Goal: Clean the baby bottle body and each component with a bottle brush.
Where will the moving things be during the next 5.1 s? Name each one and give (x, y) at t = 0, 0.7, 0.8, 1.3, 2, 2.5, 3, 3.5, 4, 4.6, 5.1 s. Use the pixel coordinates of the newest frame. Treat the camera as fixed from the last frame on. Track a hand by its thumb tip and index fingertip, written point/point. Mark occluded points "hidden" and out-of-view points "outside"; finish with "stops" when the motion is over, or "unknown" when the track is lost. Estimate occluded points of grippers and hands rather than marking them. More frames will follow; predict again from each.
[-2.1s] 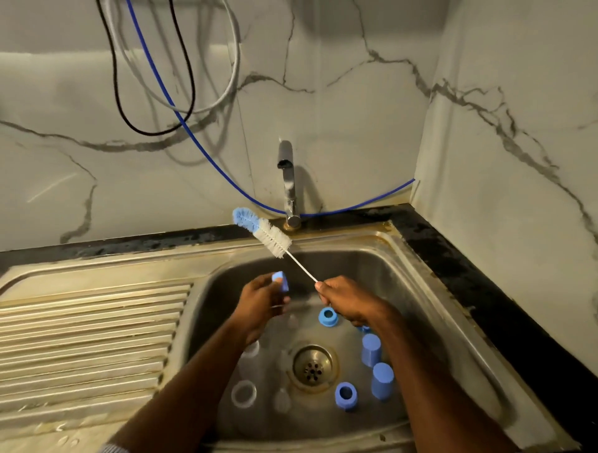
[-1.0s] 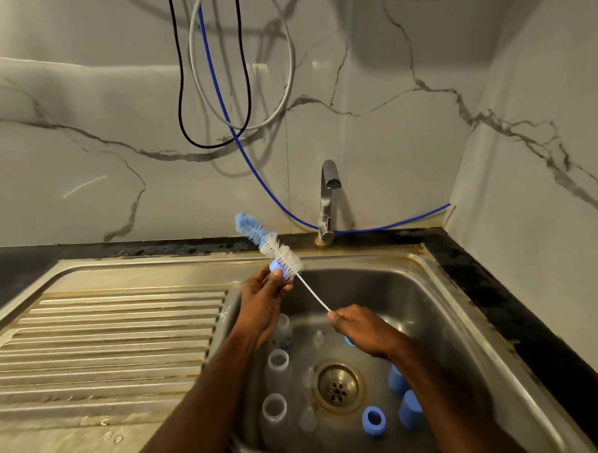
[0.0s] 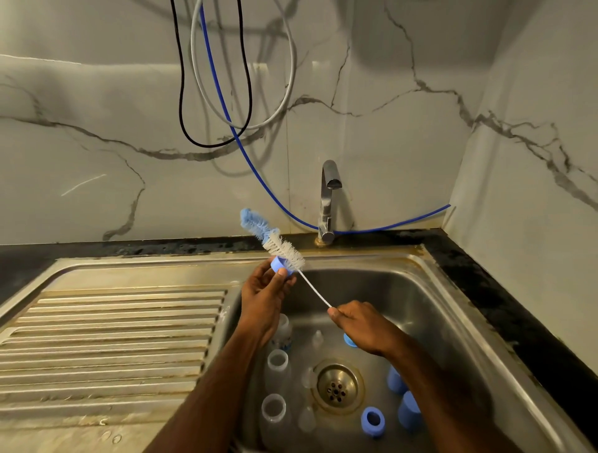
blue and white bottle brush: (295, 264) (290, 262) (299, 263) (295, 264) (298, 261) (289, 272) (287, 275) (298, 273) (298, 272) (296, 260) (294, 267)
periwinkle bottle collar ring: (281, 267) (287, 272) (290, 272) (277, 265) (286, 270) (274, 278) (254, 262) (255, 262) (265, 266) (286, 272) (267, 264)
left hand: (283, 271)/(281, 259) (284, 273)/(291, 268) (288, 275)/(291, 264) (270, 265)/(281, 262) (285, 274)/(286, 259) (285, 285)/(277, 267) (255, 265)/(253, 257) (251, 263)/(255, 256) (261, 265)/(264, 259) (286, 274)/(286, 262) (257, 261)/(265, 256)

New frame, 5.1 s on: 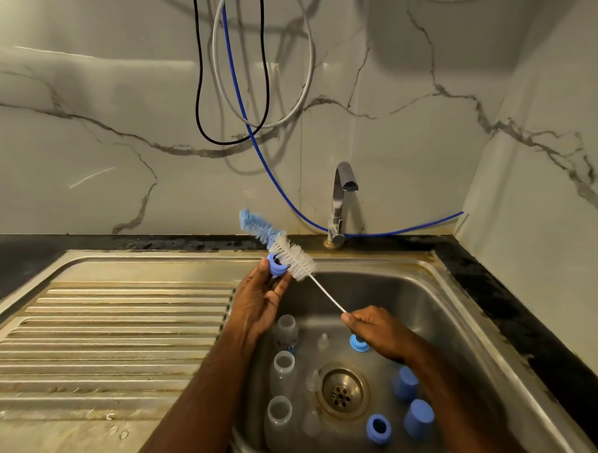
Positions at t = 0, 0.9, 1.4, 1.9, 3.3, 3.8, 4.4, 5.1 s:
blue and white bottle brush: (305, 268) (309, 267) (309, 272) (309, 266) (347, 268) (343, 270) (313, 289) (309, 300)
periwinkle bottle collar ring: (278, 264) (279, 261) (276, 266) (290, 270) (376, 388) stops
periwinkle bottle cap: (405, 383) (405, 383) (405, 383) (405, 383) (405, 383) (408, 377) (258, 275) (229, 265)
left hand: (268, 261)/(275, 256) (271, 262)/(280, 257) (272, 263)/(277, 259) (287, 268)/(293, 263) (379, 388)/(383, 353) (406, 379)/(404, 354) (247, 274)/(254, 272) (221, 264)/(218, 258)
right hand: (341, 313)/(361, 336) (342, 315)/(361, 339) (346, 315)/(364, 339) (340, 315)/(359, 339) (382, 313)/(401, 332) (379, 315)/(397, 332) (365, 324)/(363, 339) (365, 328)/(360, 337)

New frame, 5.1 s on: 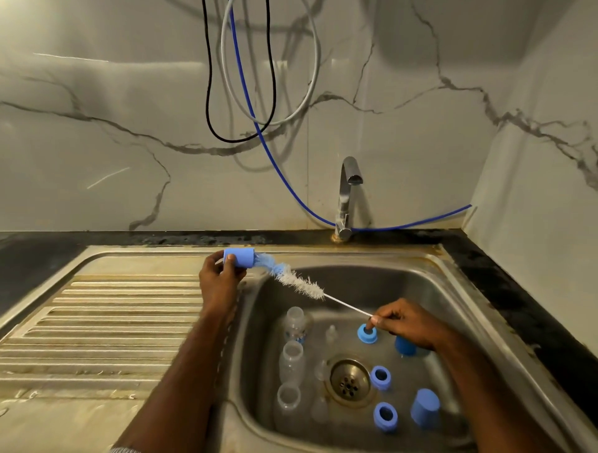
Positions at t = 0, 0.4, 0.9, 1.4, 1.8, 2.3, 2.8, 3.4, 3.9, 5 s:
blue and white bottle brush: (317, 291) (313, 293) (305, 283) (304, 269) (300, 286) (291, 278) (290, 293) (287, 275) (304, 286) (312, 254)
periwinkle bottle cap: (239, 258) (253, 264) (239, 257) (235, 251) (236, 251) (222, 243) (230, 248) (224, 245) (239, 250) (298, 265)
left hand: (231, 257)/(229, 251) (241, 256)/(249, 257) (233, 249)/(240, 249) (233, 252)/(231, 243) (233, 250)/(231, 242) (216, 247)/(231, 241) (222, 247)/(230, 240) (222, 246)/(222, 241) (231, 246)/(240, 242) (294, 264)/(293, 256)
right hand: (371, 318)/(367, 328) (369, 316)/(363, 321) (357, 312)/(362, 325) (362, 294)/(361, 300) (358, 320)/(369, 316) (347, 316)/(351, 330) (355, 310)/(360, 339) (346, 313)/(347, 331) (366, 301)/(367, 324) (363, 296)/(363, 305)

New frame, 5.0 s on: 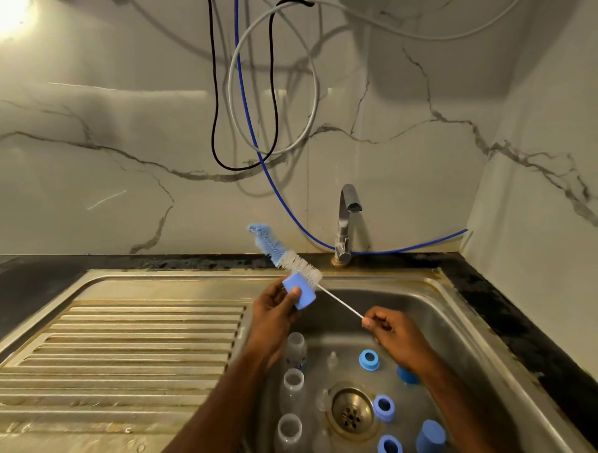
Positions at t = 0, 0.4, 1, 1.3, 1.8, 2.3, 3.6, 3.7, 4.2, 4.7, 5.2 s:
blue and white bottle brush: (313, 278) (310, 278) (318, 288) (307, 281) (321, 286) (311, 285) (318, 282) (311, 276) (302, 298) (321, 289) (327, 283)
periwinkle bottle cap: (299, 290) (296, 293) (283, 292) (301, 297) (287, 290) (291, 296) (291, 293) (300, 294) (300, 287) (282, 293) (287, 289)
left hand: (295, 289)/(294, 281) (293, 292)/(292, 284) (295, 294)/(284, 278) (310, 304)/(302, 285) (297, 298)/(286, 279) (292, 287)/(293, 284) (284, 293)/(302, 287) (294, 297)/(305, 288) (308, 304)/(297, 296) (292, 303)/(280, 281) (296, 304)/(285, 280)
right hand: (364, 321)/(365, 330) (360, 316)/(362, 327) (375, 314)/(375, 323) (362, 313)/(361, 318) (377, 312)/(376, 319) (367, 316)/(366, 324) (371, 310)/(371, 320) (366, 310)/(367, 321) (364, 315)/(365, 323) (379, 310)/(378, 317) (382, 311)/(382, 320)

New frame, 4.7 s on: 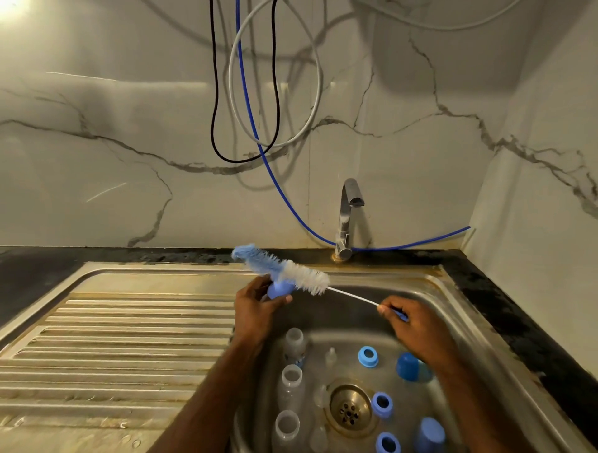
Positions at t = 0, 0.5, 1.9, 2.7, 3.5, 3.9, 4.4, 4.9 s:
blue and white bottle brush: (320, 285) (327, 279) (316, 279) (375, 268) (364, 284) (342, 301) (331, 319) (335, 302)
periwinkle bottle cap: (281, 289) (286, 284) (299, 291) (367, 340) (428, 401) stops
clear baby bottle body: (287, 433) (287, 433) (287, 433) (287, 433) (287, 433) (287, 433) (287, 424) (313, 330)
left hand: (291, 299)/(279, 277) (295, 299)/(285, 275) (309, 304)/(298, 280) (369, 358)/(367, 331) (408, 400)/(425, 378) (341, 367)/(341, 350) (283, 439)/(298, 402) (303, 324)/(297, 311)
right hand: (380, 307)/(379, 315) (382, 308)/(382, 317) (370, 308)/(370, 318) (427, 312)/(425, 325) (416, 317)/(414, 330) (396, 327)/(399, 341) (391, 343)/(397, 357) (391, 336)/(393, 347)

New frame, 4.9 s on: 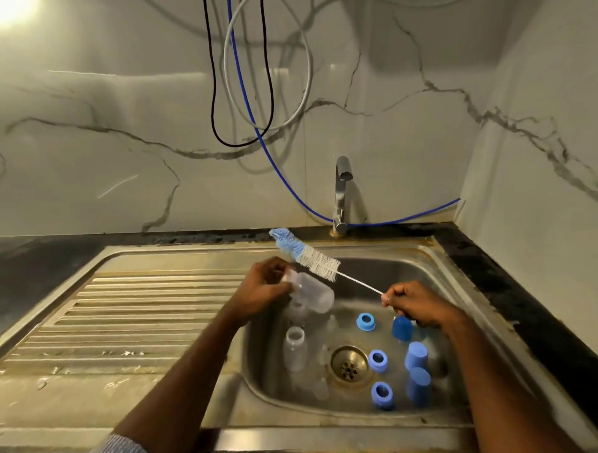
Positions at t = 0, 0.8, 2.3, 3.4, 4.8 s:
blue and white bottle brush: (332, 270) (327, 269) (334, 262) (330, 265) (315, 260)
clear baby bottle body: (310, 291) (237, 263) (259, 255) stops
left hand: (301, 285)/(296, 275) (257, 267)/(244, 248) (263, 265)/(251, 244) (258, 270)/(249, 243) (240, 243)/(252, 254)
right hand: (382, 297)/(384, 307) (382, 291)/(379, 289) (385, 283)/(382, 283) (382, 282)/(378, 289) (369, 283)/(364, 290)

